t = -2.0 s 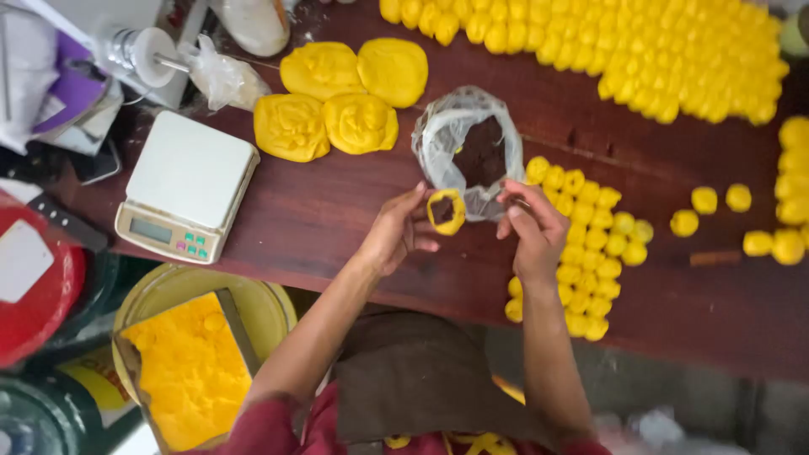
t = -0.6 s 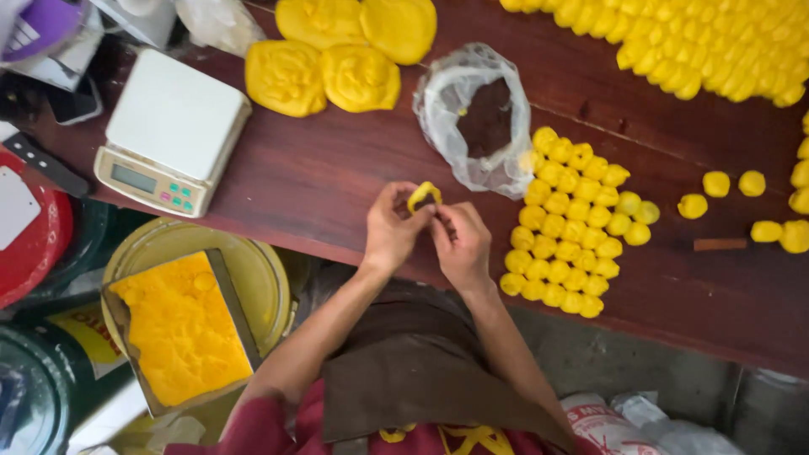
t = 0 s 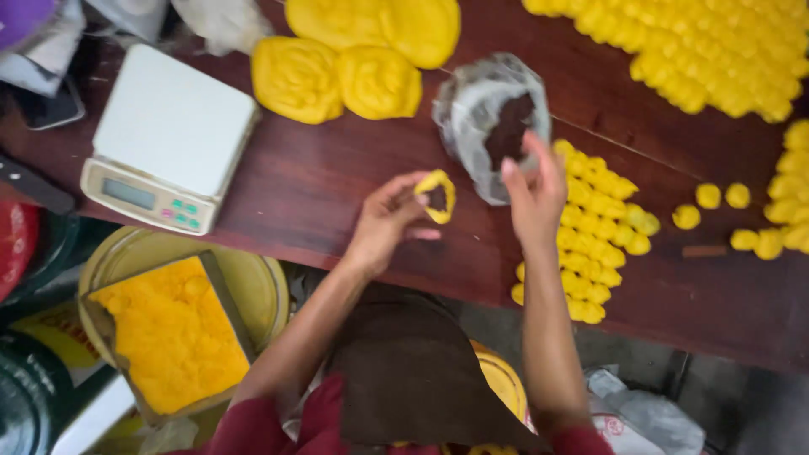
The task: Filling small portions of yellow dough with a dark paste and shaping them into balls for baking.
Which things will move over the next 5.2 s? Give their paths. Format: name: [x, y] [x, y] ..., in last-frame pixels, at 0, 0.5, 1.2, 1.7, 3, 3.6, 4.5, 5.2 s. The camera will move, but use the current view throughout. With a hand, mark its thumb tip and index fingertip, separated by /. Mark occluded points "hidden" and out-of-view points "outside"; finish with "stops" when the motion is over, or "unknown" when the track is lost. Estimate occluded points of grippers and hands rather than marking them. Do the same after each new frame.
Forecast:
yellow dough ball: [436, 196] [480, 242] [450, 234] [469, 234] [440, 209] [442, 216] [520, 274] [531, 181]
left hand: [423, 190]/[428, 167] [477, 275]/[467, 189] [474, 232]/[490, 224] [491, 219]/[506, 206] [457, 202]/[514, 190] [455, 227]/[476, 220] [512, 185]/[517, 182] [470, 207]/[488, 191]
right hand: [510, 162]/[523, 139] [487, 240]/[485, 225] [473, 233]/[478, 230] [477, 245]/[483, 235] [439, 237]/[448, 204] [445, 243]/[466, 218] [522, 275]/[528, 271] [523, 178]/[537, 180]

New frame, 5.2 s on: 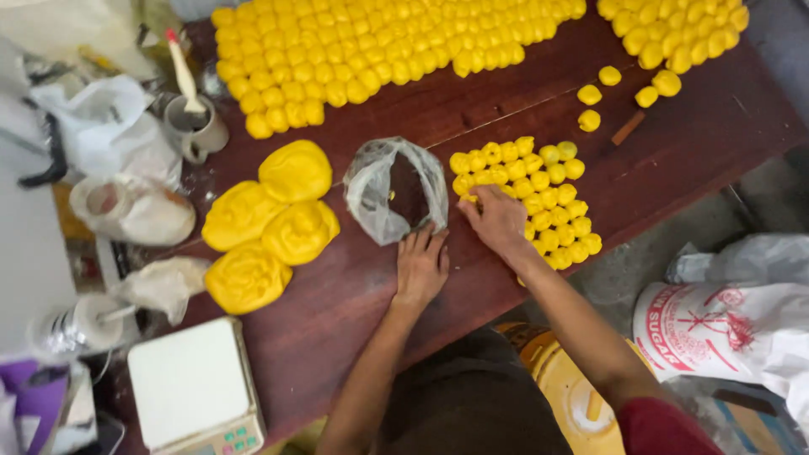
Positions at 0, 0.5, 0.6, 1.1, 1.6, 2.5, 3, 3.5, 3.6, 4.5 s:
yellow dough ball: [516, 53] [516, 53] [516, 53] [533, 96] [425, 249] [457, 267] [397, 185] [387, 181] [373, 183] [356, 320]
yellow dough piece: [503, 56] [503, 56] [503, 56] [510, 85] [501, 90] stops
left hand: [444, 252]/[446, 232] [461, 257]/[450, 231] [462, 260]/[454, 235] [459, 271]/[453, 248] [426, 266]/[424, 247] [438, 268]/[441, 268] [407, 210]/[394, 182] [381, 200]/[382, 180] [372, 197]/[372, 179] [335, 329]/[346, 319]
right hand: [462, 202]/[473, 195] [529, 129]/[526, 130] [548, 86]/[544, 98] [529, 97]/[541, 94] [437, 275]/[434, 256] [456, 257]/[457, 253] [447, 296]/[445, 281] [456, 286]/[458, 276] [453, 286]/[455, 278] [398, 223]/[395, 198]

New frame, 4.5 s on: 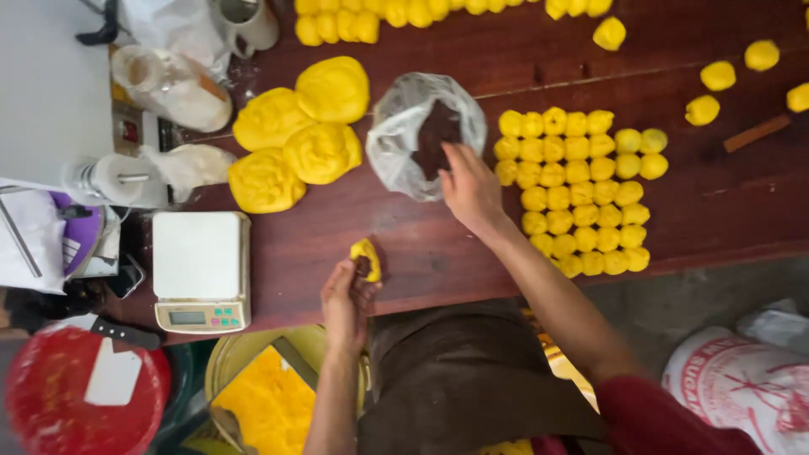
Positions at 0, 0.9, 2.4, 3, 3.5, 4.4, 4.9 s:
yellow dough ball: [365, 260] [410, 243] [526, 320] [448, 308] [473, 307] [470, 291] [438, 253]
left hand: [344, 261]/[358, 254] [399, 246]/[407, 227] [549, 318]/[549, 291] [470, 289]/[461, 295] [509, 278]/[511, 230] [487, 316]/[481, 238] [434, 246]/[452, 233]
right hand: [440, 172]/[444, 143] [428, 237]/[425, 224] [526, 287]/[503, 266] [475, 282]/[477, 277] [505, 308]/[490, 261] [521, 254]/[504, 229] [442, 257]/[450, 237]

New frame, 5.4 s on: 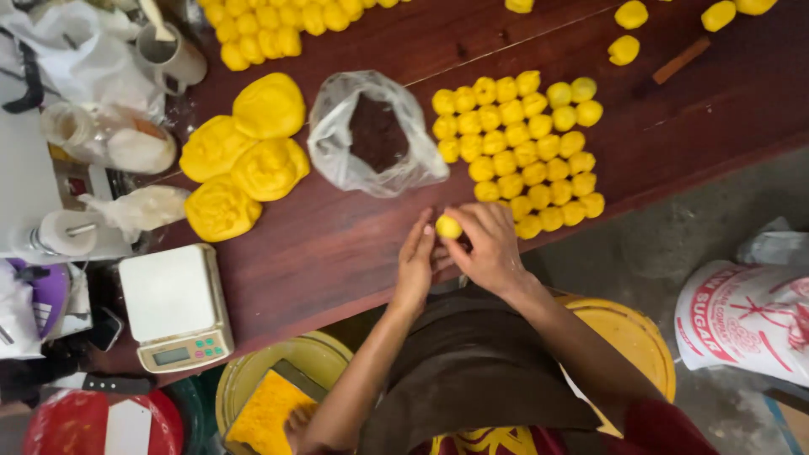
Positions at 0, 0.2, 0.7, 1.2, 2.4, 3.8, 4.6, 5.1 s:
yellow dough ball: [447, 226] [458, 174] [454, 187] [435, 173] stops
yellow dough ball: [234, 56] [234, 56] [234, 56] [217, 28] [371, 206] [337, 77] [298, 92] [317, 151]
clear plastic bag of dark paste: [374, 133] [374, 133] [374, 133] [374, 133] [374, 133] [365, 134] [348, 117] [348, 117]
left hand: [428, 228]/[436, 213] [414, 235]/[410, 217] [352, 245]/[358, 230] [239, 35]/[206, 29] [372, 208]/[366, 188] [329, 96]/[329, 73] [312, 103]/[301, 86] [306, 135]/[318, 132]
right hand: [447, 241]/[446, 212] [454, 186]/[463, 152] [446, 199]/[455, 177] [443, 209]/[464, 177] [377, 193]/[375, 187] [388, 78]/[382, 68] [467, 186]/[466, 165] [341, 165]/[328, 125]

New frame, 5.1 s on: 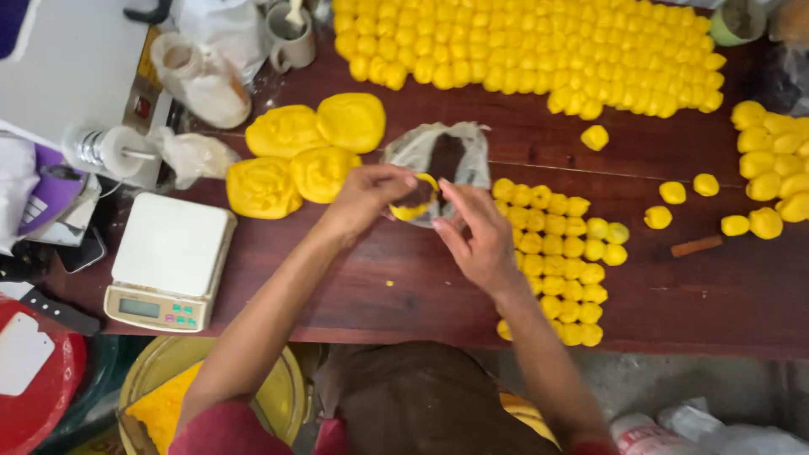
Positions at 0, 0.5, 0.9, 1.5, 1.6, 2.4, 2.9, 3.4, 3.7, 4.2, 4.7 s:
yellow dough ball: [413, 197] [413, 189] [448, 251] [452, 271] [449, 265] [463, 307] [478, 331] [446, 293] [406, 302] [476, 285] [506, 339]
left hand: [408, 178]/[415, 179] [387, 188]/[408, 174] [435, 256]/[446, 234] [440, 262]/[444, 247] [438, 255]/[442, 245] [483, 311]/[498, 295] [493, 338]/[477, 327] [450, 306]/[462, 290] [421, 310]/[420, 303] [488, 289]/[500, 276] [528, 348]/[536, 308]
right hand: [439, 221]/[447, 182] [459, 171]/[462, 160] [475, 234]/[447, 243] [451, 275]/[457, 244] [445, 272]/[455, 240] [467, 328]/[480, 303] [500, 336]/[503, 325] [461, 313]/[466, 303] [417, 314]/[424, 308] [485, 303]/[496, 283] [499, 362]/[511, 332]

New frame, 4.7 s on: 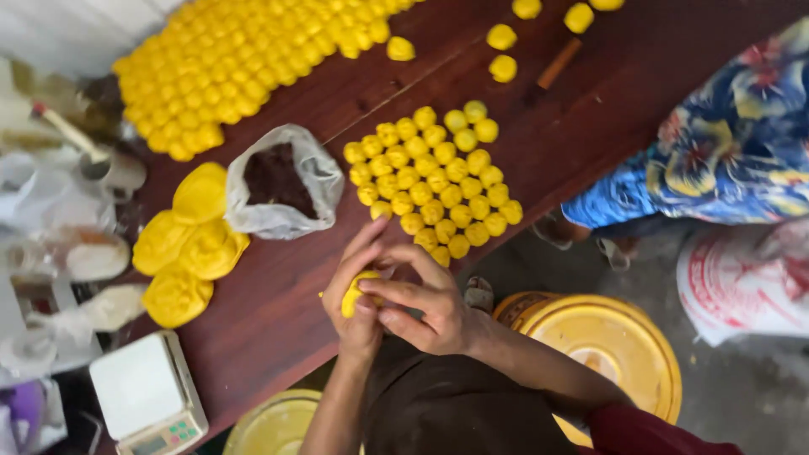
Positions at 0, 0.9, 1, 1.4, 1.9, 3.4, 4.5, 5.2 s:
yellow dough ball: [360, 293] [275, 307] [298, 301] [407, 310] [384, 280] [398, 240] [398, 228] [405, 220]
left hand: [357, 294]/[377, 247] [282, 298]/[335, 274] [292, 285]/[347, 259] [421, 312]/[425, 285] [390, 272]/[399, 261] [407, 266]/[395, 245] [402, 246]/[400, 239] [398, 173]/[384, 154]
right hand: [380, 313]/[367, 283] [323, 318]/[321, 281] [341, 316]/[347, 276] [434, 306]/[415, 295] [385, 292]/[381, 261] [401, 235]/[396, 212] [448, 185]/[456, 168] [521, 151]/[541, 129]

